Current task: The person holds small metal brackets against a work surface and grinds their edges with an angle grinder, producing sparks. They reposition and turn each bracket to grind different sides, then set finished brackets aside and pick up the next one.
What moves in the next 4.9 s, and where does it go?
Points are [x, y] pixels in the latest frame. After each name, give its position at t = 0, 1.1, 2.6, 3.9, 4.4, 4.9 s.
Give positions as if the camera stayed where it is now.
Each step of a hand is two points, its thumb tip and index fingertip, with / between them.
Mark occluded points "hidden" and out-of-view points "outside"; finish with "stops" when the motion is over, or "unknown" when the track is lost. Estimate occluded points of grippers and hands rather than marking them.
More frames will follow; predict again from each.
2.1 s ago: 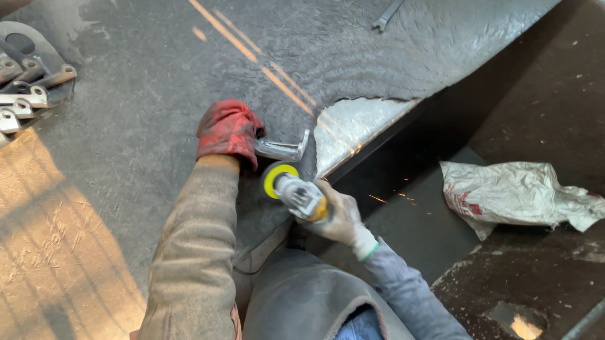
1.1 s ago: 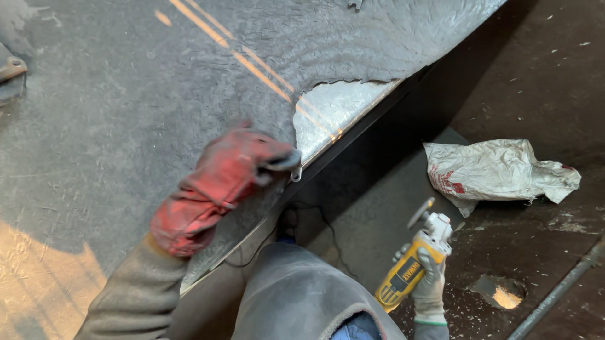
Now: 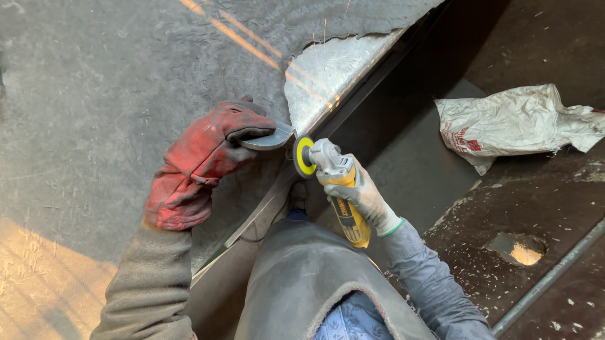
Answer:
yellow angle grinder: [340, 189] [351, 194] [318, 122] [307, 106] [364, 159] [332, 184]
bent steel bracket with round hole: [270, 138] [282, 130] hidden [248, 132] [255, 160] hidden
left hand: [254, 145]/[269, 117] [275, 138]/[277, 128] [300, 90]/[299, 82] [219, 106]/[218, 95] [228, 193]/[232, 181] [255, 203]/[262, 190]
right hand: [328, 190]/[331, 168] [343, 190]/[342, 166] [299, 134]/[317, 95] [296, 126]/[311, 92] [344, 169]/[350, 139] [312, 195]/[306, 164]

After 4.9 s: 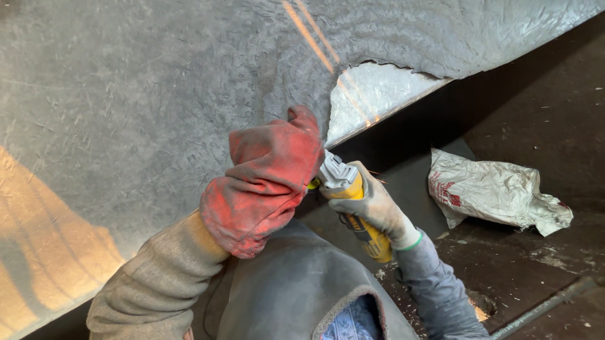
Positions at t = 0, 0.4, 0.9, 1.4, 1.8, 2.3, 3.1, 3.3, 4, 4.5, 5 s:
yellow angle grinder: [352, 200] [359, 199] [364, 199] [344, 223] [356, 241] [353, 209] [336, 220] [341, 222] [343, 198] [356, 185] [406, 249]
bent steel bracket with round hole: hidden hidden hidden [300, 157] [285, 166] [309, 150] [320, 150] [323, 148] [321, 142] [298, 180] [290, 179]
left hand: [280, 196]/[289, 186] [278, 201]/[291, 194] [298, 217]/[312, 203] [276, 217]/[277, 194] [273, 214]/[256, 187] [335, 161]/[325, 125] [334, 119]/[300, 118] [332, 117]/[299, 117] [333, 117]/[298, 119] [315, 186]/[295, 163] [277, 220]/[284, 186]
right hand: [330, 205]/[331, 173] [341, 206]/[334, 178] [348, 206]/[324, 176] [331, 242]/[329, 207] [341, 247]/[343, 220] [339, 211]/[334, 181] [329, 228]/[332, 202] [332, 229]/[335, 200] [322, 206]/[346, 182] [339, 198]/[362, 174] [413, 241]/[414, 223]

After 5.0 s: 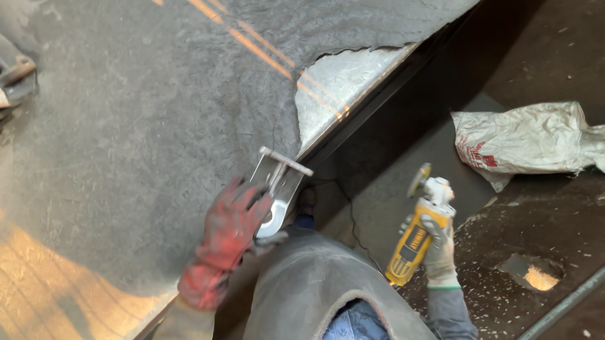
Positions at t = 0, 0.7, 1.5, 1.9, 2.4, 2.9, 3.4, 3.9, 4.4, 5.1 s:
yellow angle grinder: [422, 229] [433, 256] [362, 175] [358, 191] [368, 204] [368, 212] [399, 145] [378, 179] [360, 189] [403, 216]
bent steel bracket with round hole: [275, 189] [307, 118] [297, 150] [297, 151] [298, 143] [296, 133] [308, 134] stops
left hand: [275, 230]/[270, 198] [331, 112]/[337, 92] [323, 120]/[333, 111] [320, 120]/[332, 112] [303, 103]/[303, 98] [283, 101]/[283, 95] [275, 100]/[274, 94] [279, 97]/[278, 90] [277, 100]/[276, 92] [295, 103]/[298, 91]
right hand: [425, 218]/[425, 200] [437, 249]/[437, 231] [348, 181]/[354, 156] [345, 202]/[343, 172] [353, 212]/[352, 184] [348, 225]/[355, 194] [374, 143]/[368, 123] [360, 197]/[372, 164] [337, 204]/[359, 173] [387, 212]/[399, 192]

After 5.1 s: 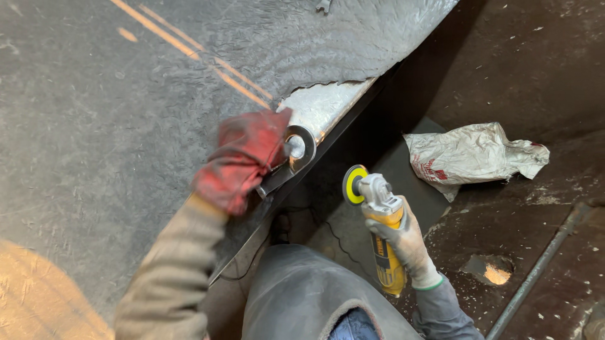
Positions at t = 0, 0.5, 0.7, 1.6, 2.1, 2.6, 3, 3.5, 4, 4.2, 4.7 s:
yellow angle grinder: [384, 227] [361, 194] [347, 181] [392, 244] [424, 256] [420, 223] [382, 156] [303, 94] [309, 99] [321, 114] [351, 140]
bent steel bracket with round hole: [289, 159] [295, 155] [293, 158] [264, 121] [238, 129] [244, 127] [254, 131] [248, 135] [252, 136] [250, 133] [269, 149]
left hand: [277, 131]/[280, 120] [284, 134]/[282, 124] [284, 133]/[282, 120] [264, 117]/[259, 114] [241, 210]/[244, 182] [250, 162]/[217, 113] [260, 149]/[213, 96] [250, 153]/[196, 107] [252, 148]/[195, 104] [254, 149]/[200, 103] [267, 137]/[239, 98]
right hand: [369, 224]/[377, 205] [349, 189]/[354, 170] [334, 181]/[342, 162] [394, 234]/[394, 218] [438, 236]/[421, 231] [425, 205]/[415, 198] [374, 146]/[372, 131] [284, 100]/[275, 89] [299, 115]/[283, 98] [322, 140]/[301, 113] [343, 158]/[326, 129]

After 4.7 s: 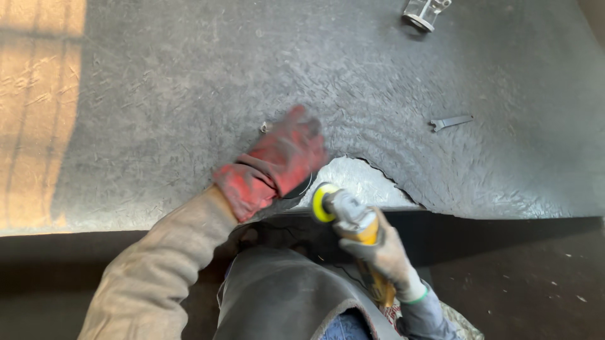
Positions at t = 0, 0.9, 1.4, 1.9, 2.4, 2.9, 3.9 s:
yellow angle grinder: [361, 236] [387, 185] [384, 202] [375, 186] [355, 217] [375, 205] [365, 228]
bent steel bracket with round hole: [298, 179] [333, 172] [325, 159] [316, 154] [318, 144] [314, 144] [311, 158]
left hand: [306, 172]/[316, 128] [333, 167]/[329, 148] [333, 147]/[320, 135] [316, 138]/[303, 127] [317, 117]/[302, 108] [317, 135]/[300, 126] [304, 147]/[289, 147]
right hand: [342, 244]/[351, 209] [366, 201]/[395, 168] [363, 217]/[384, 186] [353, 200]/[372, 174] [338, 231]/[359, 202] [359, 200]/[369, 180] [346, 237]/[353, 207]

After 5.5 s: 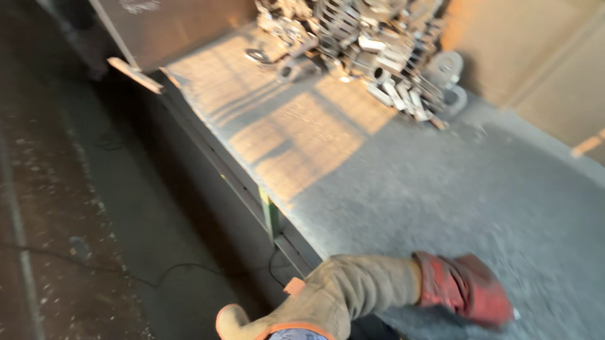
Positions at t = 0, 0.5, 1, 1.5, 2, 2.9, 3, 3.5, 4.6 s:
bent steel bracket with round hole: hidden [478, 318] [477, 328] [453, 315] [480, 328] outside outside outside [475, 306]
left hand: [503, 324]/[500, 319] [472, 333]/[474, 274] [455, 336]/[458, 293] [445, 328]/[452, 287] [452, 315]/[456, 303] outside/[495, 297] outside/[509, 325] outside/[502, 338] [484, 316]/[468, 294]

